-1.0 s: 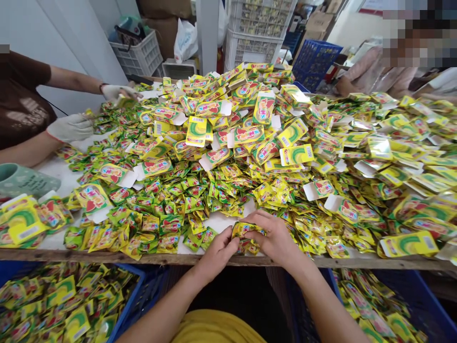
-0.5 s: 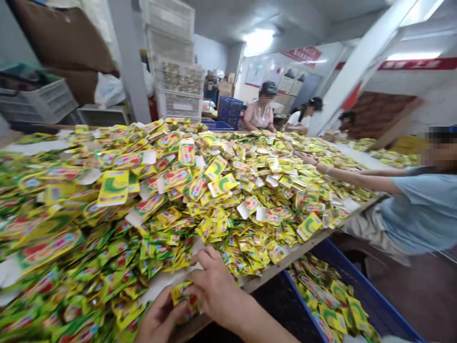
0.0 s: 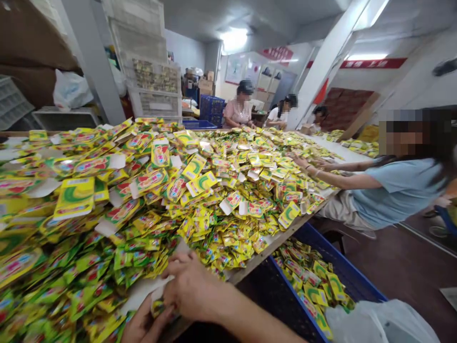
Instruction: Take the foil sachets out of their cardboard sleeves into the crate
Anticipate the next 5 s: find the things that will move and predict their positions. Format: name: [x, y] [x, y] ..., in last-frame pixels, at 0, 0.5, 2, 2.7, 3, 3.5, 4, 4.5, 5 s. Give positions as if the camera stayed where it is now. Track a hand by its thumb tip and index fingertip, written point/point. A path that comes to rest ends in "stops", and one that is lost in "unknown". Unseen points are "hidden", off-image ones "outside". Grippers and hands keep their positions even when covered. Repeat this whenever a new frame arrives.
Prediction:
yellow cardboard sleeve: [160, 303] [168, 298] hidden hidden hidden hidden hidden hidden hidden
bunch of foil sachets: hidden hidden hidden [167, 288] [167, 288] [162, 301] [160, 280] [162, 280] [208, 273]
left hand: [178, 301]/[175, 285] [158, 296]/[171, 277] unknown
right hand: [169, 301]/[174, 299] [179, 281]/[176, 279] [110, 297]/[100, 293] [189, 271]/[184, 261] [193, 258]/[188, 253] [165, 302]/[165, 295] [166, 273]/[166, 262] [165, 285]/[167, 270] [203, 272]/[201, 267]

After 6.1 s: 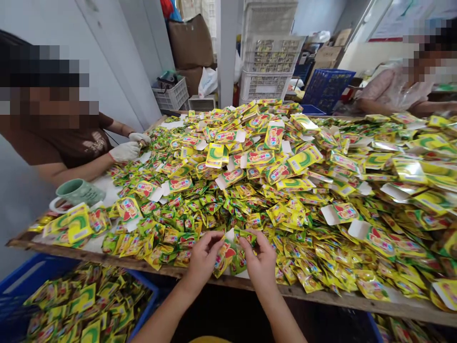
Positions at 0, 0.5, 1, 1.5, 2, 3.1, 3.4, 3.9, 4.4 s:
yellow cardboard sleeve: [224, 256] [226, 246] [217, 258] [216, 254] [220, 253] [223, 257] [220, 258] [191, 271] hidden
bunch of foil sachets: [245, 240] [230, 231] [217, 248] [214, 241] hidden hidden hidden hidden hidden
bunch of foil sachets: hidden hidden hidden hidden hidden hidden hidden [252, 222] [234, 256]
left hand: [222, 241]/[223, 237] [231, 245]/[227, 229] [224, 261]/[224, 255] [218, 254]/[226, 247] [227, 261]/[229, 248] [220, 247]/[224, 246] [222, 262]/[227, 256] [190, 260]/[198, 251] [161, 272]/[167, 263]
right hand: [243, 239]/[243, 235] [237, 235]/[229, 231] [223, 245]/[222, 250] [222, 248]/[218, 250] [222, 256]/[224, 263] [226, 247]/[226, 247] [232, 265]/[223, 256] [251, 222]/[258, 216] [236, 259]/[229, 246]

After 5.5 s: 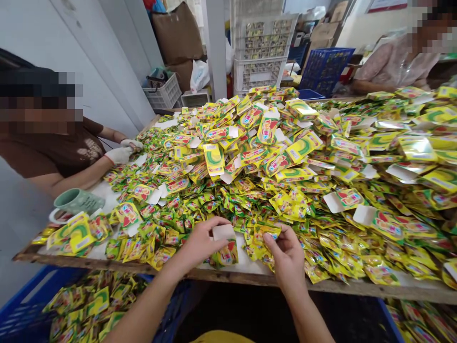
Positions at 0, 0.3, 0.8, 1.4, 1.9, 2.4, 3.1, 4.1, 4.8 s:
yellow cardboard sleeve: [226, 248] [234, 254] [232, 256] [230, 257] [227, 258] [230, 256] [230, 256] hidden hidden
bunch of foil sachets: [267, 234] [244, 239] [237, 245] [233, 251] hidden hidden hidden hidden hidden
bunch of foil sachets: hidden hidden hidden hidden hidden hidden hidden [250, 239] [226, 255]
left hand: [226, 244]/[230, 229] [239, 250]/[235, 229] [239, 259]/[237, 236] [237, 260]/[238, 250] [232, 259]/[236, 248] [230, 247]/[233, 239] [233, 254]/[236, 243] unknown
right hand: [263, 234]/[268, 228] [246, 241]/[242, 235] [246, 247]/[234, 242] [240, 250]/[233, 254] [237, 258]/[234, 265] [237, 244]/[233, 239] [241, 249]/[237, 246] [249, 235]/[252, 231] [229, 257]/[228, 247]

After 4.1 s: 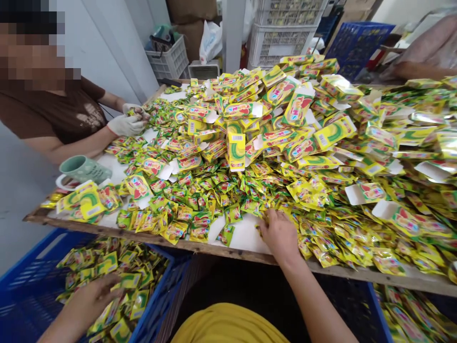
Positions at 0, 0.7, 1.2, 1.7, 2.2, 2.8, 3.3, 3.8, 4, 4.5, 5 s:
yellow cardboard sleeve: [236, 151] [236, 151] [236, 151] [236, 151] [236, 151] [231, 142] [260, 230] [255, 234] [251, 232] [252, 243] [251, 237]
bunch of foil sachets: [264, 223] [242, 236] [255, 230] [265, 234] [257, 226] [267, 234] [290, 220] [264, 226] hidden hidden hidden
right hand: [264, 219]/[267, 215] [244, 238]/[243, 228] [257, 235]/[254, 222] [273, 237]/[265, 219] [262, 238]/[256, 224] [269, 255]/[253, 251] [286, 222]/[284, 216] [266, 230]/[258, 224] [252, 238]/[250, 238] [256, 237]/[253, 235] [258, 227]/[255, 224]

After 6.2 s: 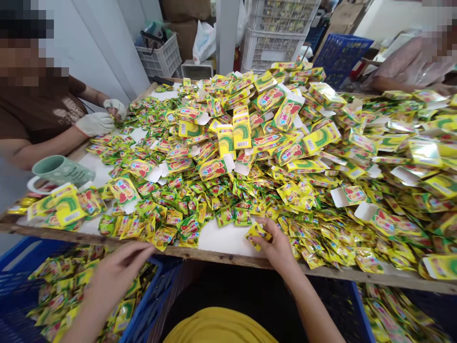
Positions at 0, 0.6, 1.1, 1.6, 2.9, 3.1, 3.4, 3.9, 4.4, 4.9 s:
yellow cardboard sleeve: [214, 169] [214, 169] [214, 169] [229, 182] [240, 245] [241, 242] [240, 240] [243, 241] [132, 309] hidden
bunch of foil sachets: [258, 233] [247, 218] [248, 223] [286, 204] hidden hidden hidden hidden hidden hidden
left hand: [176, 244]/[178, 243] [239, 212]/[240, 212] [235, 191]/[234, 184] [237, 194]/[233, 175] [243, 239]/[247, 230] [241, 229]/[242, 221] [240, 225]/[242, 221] [245, 241]/[252, 232] [145, 292]/[150, 283] [199, 250]/[207, 250]
right hand: [254, 235]/[257, 225] [245, 219]/[249, 209] [244, 226]/[246, 224] [279, 203]/[282, 197] [246, 237]/[246, 229] [248, 230]/[243, 227] [248, 227]/[246, 225] [261, 216]/[257, 215] [262, 227]/[268, 224] [250, 218]/[253, 213]

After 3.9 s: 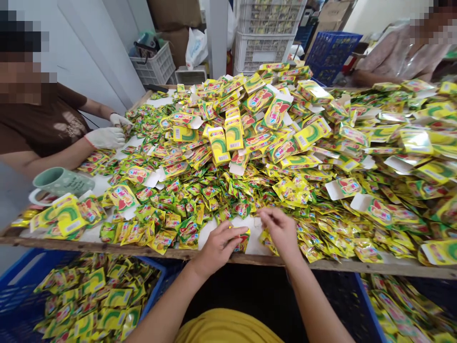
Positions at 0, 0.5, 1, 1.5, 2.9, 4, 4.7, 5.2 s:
yellow cardboard sleeve: [239, 239] [133, 316] hidden hidden hidden hidden hidden hidden
yellow cardboard sleeve: hidden hidden hidden [198, 135] [237, 234] [225, 239] stops
left hand: [241, 239]/[248, 230] [145, 297]/[151, 289] [195, 251]/[203, 250] [208, 143]/[208, 130] [248, 237]/[244, 229] [225, 231]/[227, 226] [227, 241]/[232, 234] [227, 247]/[228, 229]
right hand: [255, 214]/[252, 213] [257, 225]/[263, 221] [246, 217]/[249, 212] [249, 230]/[240, 224] [248, 222]/[246, 220] [232, 231]/[229, 226] [238, 239]/[231, 232] [240, 245]/[234, 241]

